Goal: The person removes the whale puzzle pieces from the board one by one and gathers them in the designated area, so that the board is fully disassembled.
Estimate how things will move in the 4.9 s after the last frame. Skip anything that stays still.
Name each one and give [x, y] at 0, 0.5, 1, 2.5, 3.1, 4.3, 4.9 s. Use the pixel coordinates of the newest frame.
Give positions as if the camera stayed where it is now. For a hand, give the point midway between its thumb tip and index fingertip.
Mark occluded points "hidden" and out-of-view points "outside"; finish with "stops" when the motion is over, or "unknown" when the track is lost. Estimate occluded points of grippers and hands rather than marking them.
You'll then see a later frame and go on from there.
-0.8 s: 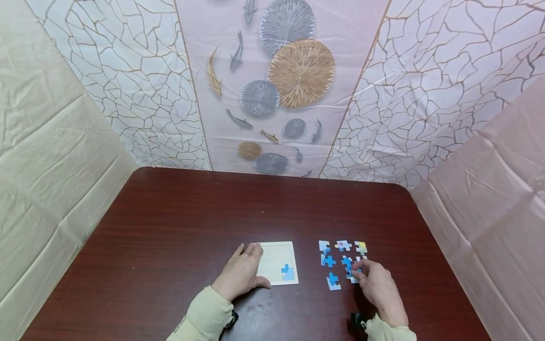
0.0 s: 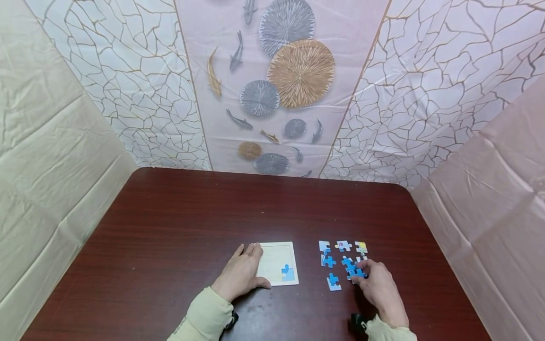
right hand: [360, 272] [359, 273] [359, 273] [358, 267] [324, 258] [290, 265] [288, 270]

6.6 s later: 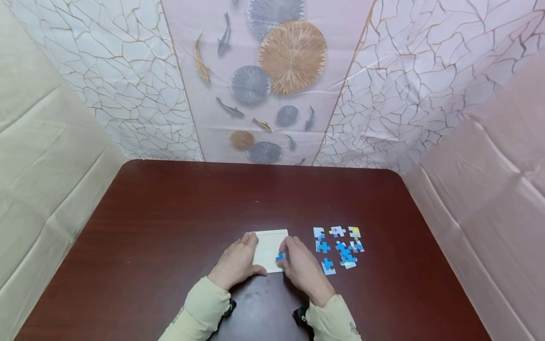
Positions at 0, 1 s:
blue and pale corner jigsaw piece: [281, 258] [373, 257]
right hand: [285, 257] [377, 250]

